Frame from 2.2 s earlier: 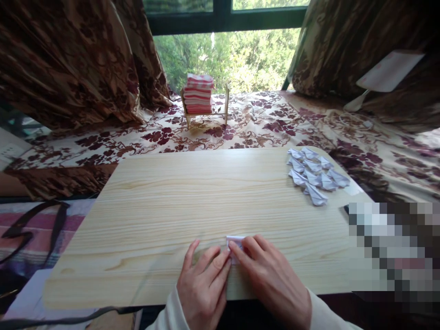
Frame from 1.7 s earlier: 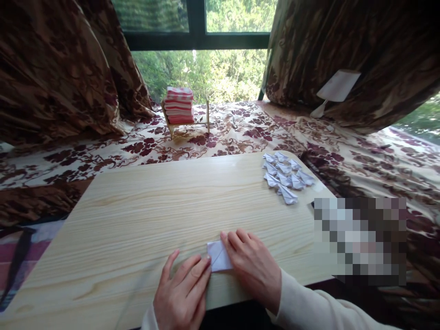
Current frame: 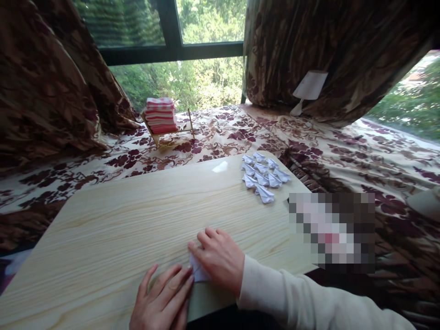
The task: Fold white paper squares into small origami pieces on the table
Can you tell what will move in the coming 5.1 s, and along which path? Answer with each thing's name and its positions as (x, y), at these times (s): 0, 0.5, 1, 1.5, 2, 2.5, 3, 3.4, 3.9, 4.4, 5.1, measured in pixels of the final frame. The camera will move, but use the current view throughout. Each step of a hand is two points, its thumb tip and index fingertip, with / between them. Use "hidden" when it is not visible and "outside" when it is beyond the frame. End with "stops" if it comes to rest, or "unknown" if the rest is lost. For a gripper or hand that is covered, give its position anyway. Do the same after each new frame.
white folded origami paper: (200, 267) (200, 270) (195, 265) (195, 266) (196, 273) (187, 270) (186, 283) (184, 287) (187, 277) (176, 327) (179, 287)
left hand: (181, 296)/(196, 280) (178, 302)/(195, 281) (187, 288)/(195, 282) (182, 277)/(187, 273) (181, 278)/(185, 273) (179, 271)/(185, 272) (177, 262)/(181, 273) (174, 264)/(177, 279) (179, 280)/(183, 302) (164, 323)/outside (168, 298)/(169, 327)
right hand: (198, 255)/(195, 249) (223, 246)/(207, 242) (205, 262)/(206, 256) (205, 265)/(199, 255) (204, 266)/(200, 262) (188, 270)/(192, 264) (180, 268)/(190, 281) (184, 267)/(193, 285) (186, 262)/(196, 275) (198, 257)/(204, 270) (172, 284)/(177, 300)

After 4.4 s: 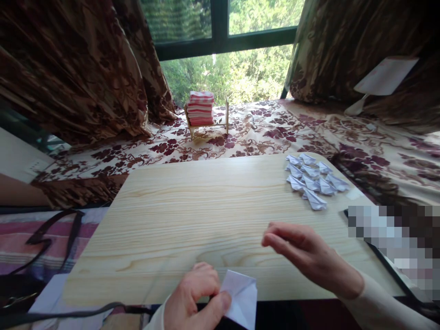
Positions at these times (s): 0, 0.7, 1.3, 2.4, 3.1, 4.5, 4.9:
white folded origami paper: (239, 298) (238, 264) (219, 287) (237, 269) (245, 269) (239, 261) (239, 257)
left hand: (229, 291)/(220, 323) (229, 271)/(231, 296) (214, 285)/(210, 318) (231, 275)/(238, 277) (228, 271)/(228, 292) (228, 243)/(228, 256) (229, 241)/(228, 252)
right hand: (260, 242)/(262, 256) (236, 260)/(236, 276) (271, 234)/(270, 245) (250, 257)/(239, 244) (247, 249)/(237, 254) (246, 246)/(248, 256) (245, 243)/(251, 254)

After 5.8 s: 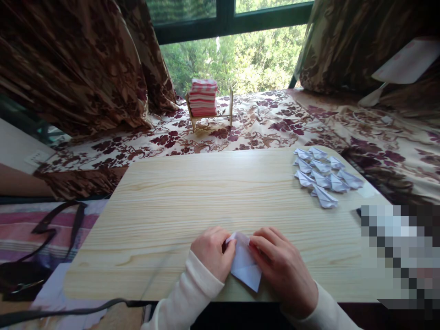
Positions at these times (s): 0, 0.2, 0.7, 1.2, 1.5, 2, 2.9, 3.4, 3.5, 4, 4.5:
left hand: (231, 242)/(231, 249) (228, 244)/(231, 248) (228, 243)/(228, 250) (241, 271)/(249, 259) (247, 270)/(251, 253) (246, 272)/(248, 254) (248, 270)/(249, 254) (250, 270)/(251, 256) (248, 268)/(248, 255) (230, 244)/(232, 246) (236, 239)/(239, 242)
right hand: (252, 245)/(248, 250) (251, 246)/(248, 249) (252, 246)/(259, 259) (258, 249)/(257, 257) (255, 249)/(265, 259) (262, 256)/(257, 262) (262, 262)/(255, 265) (260, 263)/(252, 263) (258, 262)/(252, 264) (259, 259)/(254, 262) (261, 259)/(261, 268)

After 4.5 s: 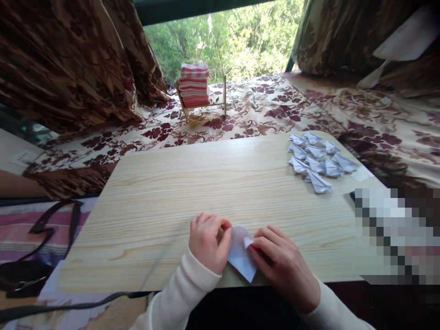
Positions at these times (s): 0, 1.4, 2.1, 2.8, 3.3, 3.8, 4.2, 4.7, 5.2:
left hand: (227, 229)/(231, 231) (229, 246)/(237, 246) (231, 251)/(242, 241) (235, 256)/(240, 245) (236, 256)/(242, 244) (236, 253)/(242, 247) (231, 248)/(236, 246) (234, 237)/(238, 246) (235, 238)/(236, 246)
right hand: (252, 246)/(252, 255) (252, 246)/(247, 248) (250, 249)/(253, 259) (253, 253)/(250, 252) (260, 262)/(256, 257) (254, 260)/(249, 247) (256, 255)/(259, 260) (245, 258)/(258, 254) (253, 243)/(255, 252)

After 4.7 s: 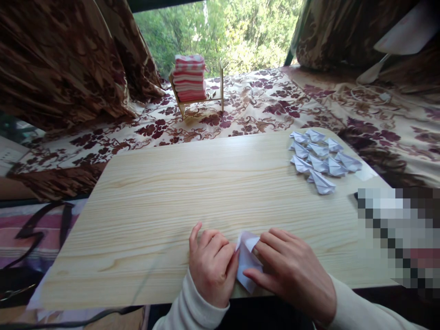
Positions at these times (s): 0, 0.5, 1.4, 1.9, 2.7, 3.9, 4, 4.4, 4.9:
left hand: (235, 246)/(238, 255) (235, 246)/(236, 255) (232, 246)/(233, 250) (231, 247)/(234, 256) (231, 251)/(230, 262) (230, 245)/(233, 253) (230, 245)/(231, 255) (232, 244)/(234, 254) (237, 245)/(243, 249)
right hand: (246, 269)/(260, 263) (255, 252)/(256, 261) (245, 234)/(245, 241) (261, 249)/(271, 251) (264, 249)/(265, 264) (254, 248)/(257, 257) (252, 247)/(255, 254) (252, 250)/(248, 253) (248, 253)/(250, 262)

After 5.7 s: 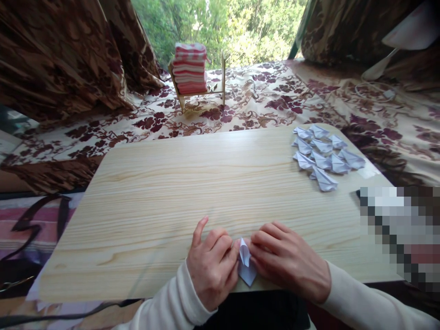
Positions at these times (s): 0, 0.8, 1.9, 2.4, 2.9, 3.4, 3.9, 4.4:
white folded origami paper: (245, 262) (246, 266) (255, 262) stops
left hand: (237, 256)/(243, 249) (238, 259)/(242, 249) (246, 256)/(252, 251) (249, 256)/(251, 251) (251, 257)/(252, 252) (247, 260)/(251, 251) stops
right hand: (250, 255)/(250, 256) (252, 256)/(253, 257) (276, 260)/(261, 250) (261, 263)/(253, 250) (287, 279)/(270, 263) (249, 247)/(247, 246) (248, 243)/(261, 246) (262, 279)/(252, 266)

